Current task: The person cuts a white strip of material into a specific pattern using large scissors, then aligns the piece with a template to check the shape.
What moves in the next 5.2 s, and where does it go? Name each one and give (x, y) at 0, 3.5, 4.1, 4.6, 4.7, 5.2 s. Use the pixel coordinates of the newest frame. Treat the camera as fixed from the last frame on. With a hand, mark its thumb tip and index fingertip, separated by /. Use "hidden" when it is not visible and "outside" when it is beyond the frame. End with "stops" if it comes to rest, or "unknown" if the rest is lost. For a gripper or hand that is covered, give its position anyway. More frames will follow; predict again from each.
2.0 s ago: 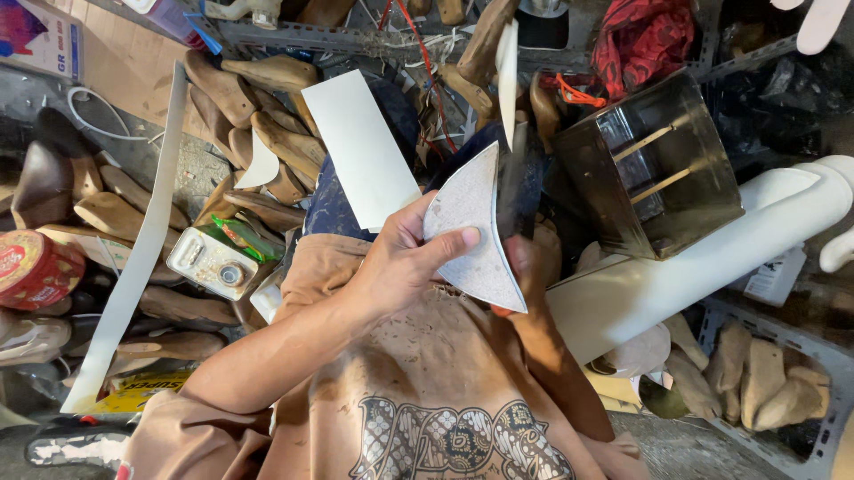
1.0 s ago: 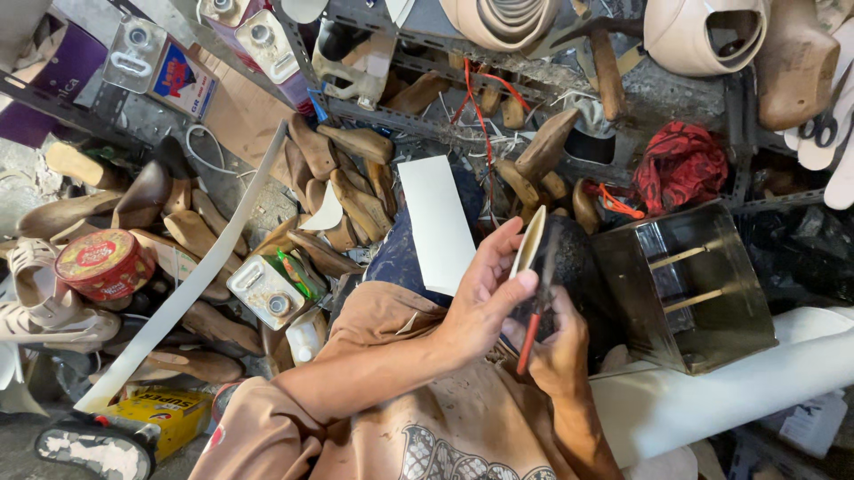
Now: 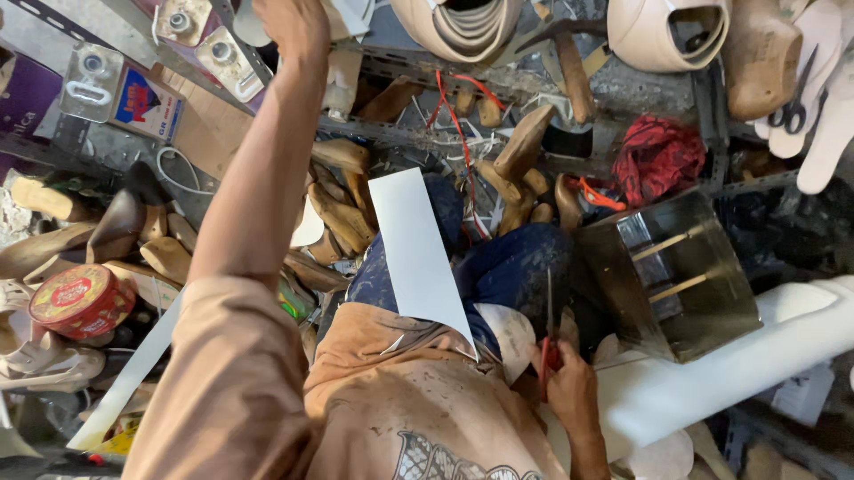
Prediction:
large red-handled scissors: (548, 336) (565, 280) (604, 252) (632, 331) (564, 367) (564, 303)
wide white strip of material: (418, 253) (510, 249) (570, 237) (534, 259) (533, 266) (492, 295)
right hand: (531, 350)/(543, 353) (528, 301)/(553, 285) (554, 272)/(583, 246) (581, 319)/(602, 311) (552, 353)/(564, 353) (514, 314)/(520, 310)

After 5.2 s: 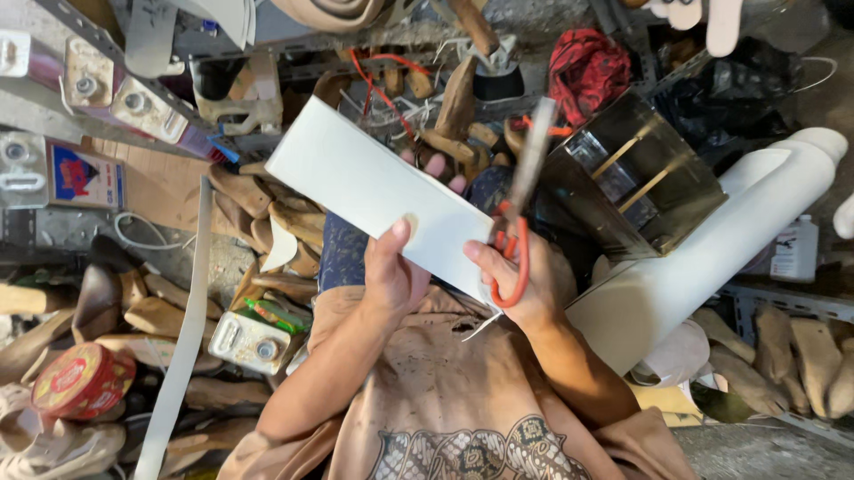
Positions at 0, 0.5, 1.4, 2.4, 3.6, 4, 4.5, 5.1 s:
large red-handled scissors: (512, 220) (514, 244) (476, 239) (481, 235) (486, 231) (500, 243) (491, 255) (483, 229)
wide white strip of material: (384, 195) (329, 172) (337, 185) (340, 191) (343, 193) (391, 217) (387, 231) (370, 199)
left hand: (407, 220)/(405, 154) (368, 178)/(350, 131) (352, 184)/(350, 142) (355, 211)/(363, 149) (394, 205)/(368, 156) (296, 148)/(300, 122) (304, 163)/(305, 153) (317, 181)/(321, 171)
right hand: (469, 245)/(478, 241) (471, 261)/(480, 246) (439, 272)/(450, 259) (436, 266)/(442, 266) (442, 259)/(447, 257) (458, 276)/(472, 267) (457, 277)/(470, 271) (447, 255)/(458, 248)

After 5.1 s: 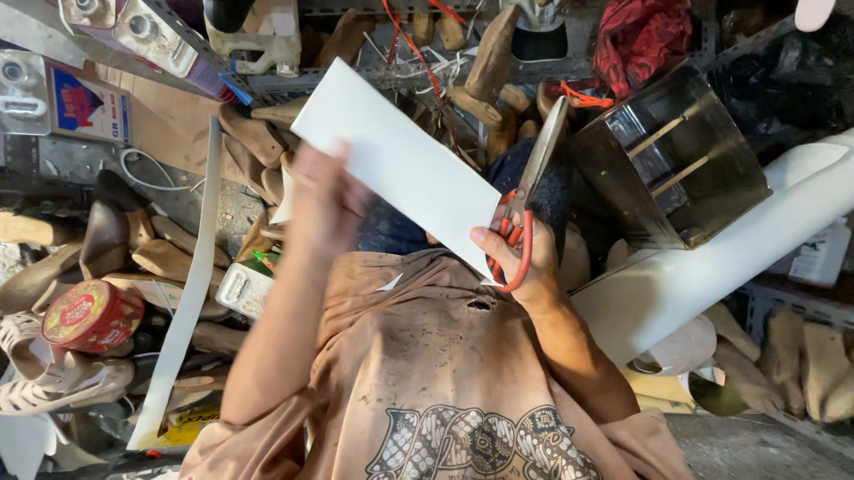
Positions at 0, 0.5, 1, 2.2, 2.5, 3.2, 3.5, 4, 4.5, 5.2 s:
large red-handled scissors: (518, 207) (561, 244) (554, 251) (531, 206) (543, 200) (537, 190) (542, 201) (552, 197) (543, 197) (537, 206)
grey printed curved template: hidden (518, 253) (518, 241) (462, 210) (461, 207) (469, 204) (472, 210) (475, 217) stops
wide white strip of material: (398, 163) (335, 127) (369, 129) (395, 138) (394, 137) (401, 134) (408, 135) (410, 140) (409, 143) (418, 146)
left hand: (343, 138)/(348, 127) (391, 196)/(382, 185) (426, 187)/(417, 176) (481, 229)/(485, 218) (471, 231)/(469, 242) (475, 223)/(480, 239) (477, 227)/(472, 249) (492, 241)/(503, 247) (484, 235)/(484, 258) (494, 241)/(492, 261)
right hand: (476, 231)/(487, 225) (548, 255)/(568, 255) (535, 261)/(544, 254) (503, 222)/(517, 209) (510, 212)/(523, 200) (494, 214)/(506, 209) (502, 224)/(516, 215) (515, 229)/(524, 218) (505, 231)/(515, 221) (496, 242)/(511, 220)

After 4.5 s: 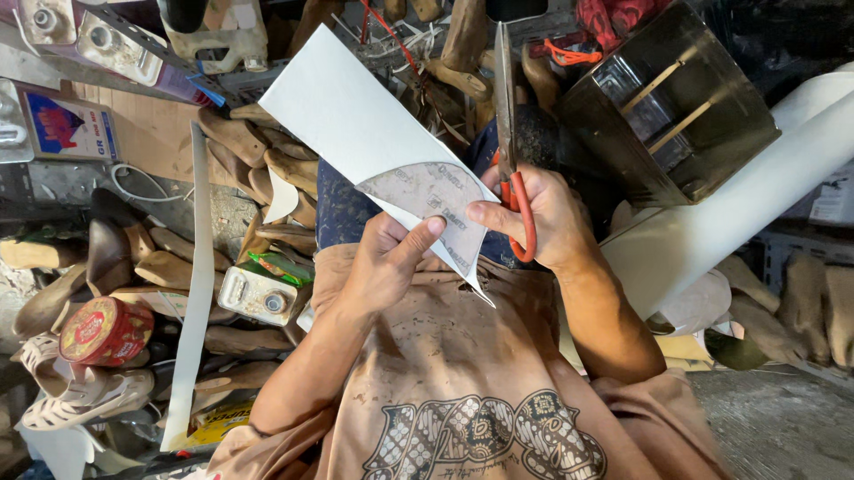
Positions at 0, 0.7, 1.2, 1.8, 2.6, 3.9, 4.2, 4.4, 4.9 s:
large red-handled scissors: (508, 168) (502, 178) (522, 164) (525, 179) (469, 234) (463, 237) (465, 229) (468, 236) (470, 235)
grey printed curved template: (434, 197) (439, 201) (441, 201) (448, 212) (360, 136) (365, 155) (380, 163) (377, 166) (385, 173)
wide white strip of material: (358, 127) (367, 129) (370, 123) (383, 131) (230, 123) (242, 136) (262, 142) (262, 139) (274, 130)
left hand: (449, 216)/(452, 239) (459, 221)/(459, 242) (450, 229)/(441, 255) (473, 234)/(474, 221) (386, 135)/(372, 129) (403, 161)/(388, 158) (405, 171)/(393, 169) (404, 174)/(388, 162) (416, 184)/(393, 164)
right hand: (471, 209)/(482, 197) (463, 221)/(478, 196) (480, 211)/(489, 195) (486, 223)/(496, 210) (448, 269)/(443, 247) (443, 263)/(452, 271) (438, 256)/(443, 258) (445, 262)/(454, 267) (448, 262)/(463, 272)

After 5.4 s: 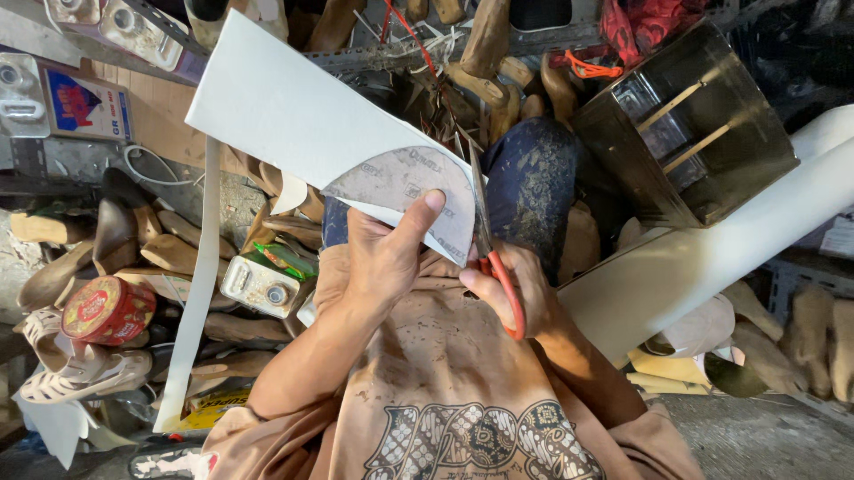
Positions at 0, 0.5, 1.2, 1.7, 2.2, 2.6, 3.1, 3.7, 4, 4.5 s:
large red-handled scissors: (486, 245) (486, 247) (486, 251) (488, 260) (489, 261) (485, 259) (483, 259) (476, 267) (468, 269) (457, 275)
grey printed curved template: (411, 187) (415, 197) (418, 203) (421, 210) (422, 209) (423, 214) (426, 224) (413, 238) (406, 243) (397, 260)
wide white strip of material: (307, 120) (328, 113) (350, 104) (370, 105) (371, 103) (380, 110) (395, 121) (390, 138) (392, 149) (385, 168)
left hand: (439, 201)/(423, 185) (445, 211)/(435, 195) (449, 231)/(447, 213) (456, 238)/(458, 219) (445, 238)/(448, 218) (458, 250)/(464, 226) (441, 255)/(449, 234) (437, 273)/(447, 243) (424, 276)/(434, 252) (415, 287)/(425, 271)
right hand: (461, 271)/(468, 277) (465, 273)/(472, 279) (467, 279)/(476, 286) (467, 288)/(479, 294) (468, 287)/(478, 292) (469, 288)/(478, 292) (465, 289)/(482, 297) (462, 294)/(472, 301) (457, 298)/(472, 304) (446, 301)/(463, 306)

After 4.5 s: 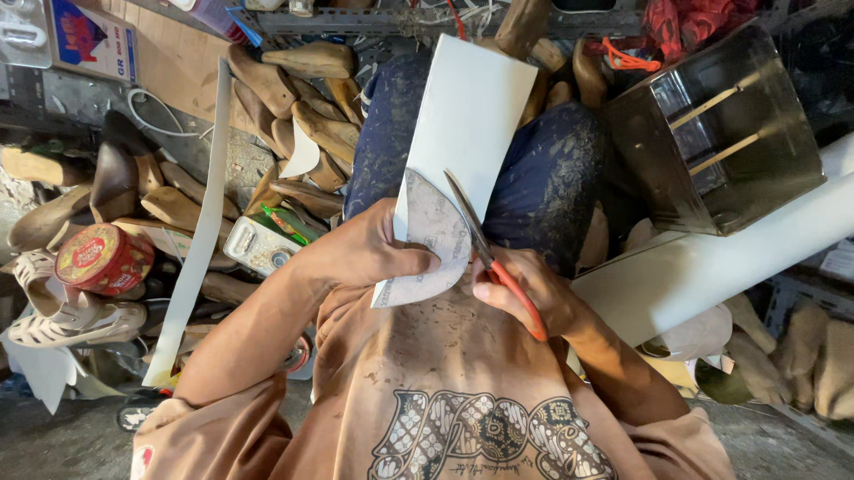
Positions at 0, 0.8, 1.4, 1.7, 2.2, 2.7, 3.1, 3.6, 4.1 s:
large red-handled scissors: (487, 259) (465, 262) (473, 258) (476, 251) (545, 258) (661, 193) (618, 194) (527, 254) (525, 256)
grey printed curved template: (431, 237) (413, 264) (433, 267) (439, 273) (431, 219) (530, 209) (515, 247) (451, 109) (459, 102)
wide white strip of material: (464, 133) (443, 175) (479, 183) (493, 184) stops
white curved cut piece: hidden hidden hidden (428, 268) (412, 227) (532, 240) (542, 261) (497, 112) (507, 105)
left hand: (447, 267)/(460, 252) (415, 290)/(417, 284) (440, 290)/(449, 281) (441, 294)/(449, 283) (452, 244)/(447, 213) (504, 243)/(508, 210) (509, 295)/(509, 284) (481, 176)/(472, 157) (485, 166)/(479, 148)
right hand: (474, 284)/(489, 292) (459, 297)/(482, 301) (464, 284)/(490, 294) (472, 286)/(501, 306) (518, 293)/(503, 289) (579, 207)/(578, 201) (558, 214)/(557, 217) (506, 283)/(496, 266) (500, 285)/(498, 280)

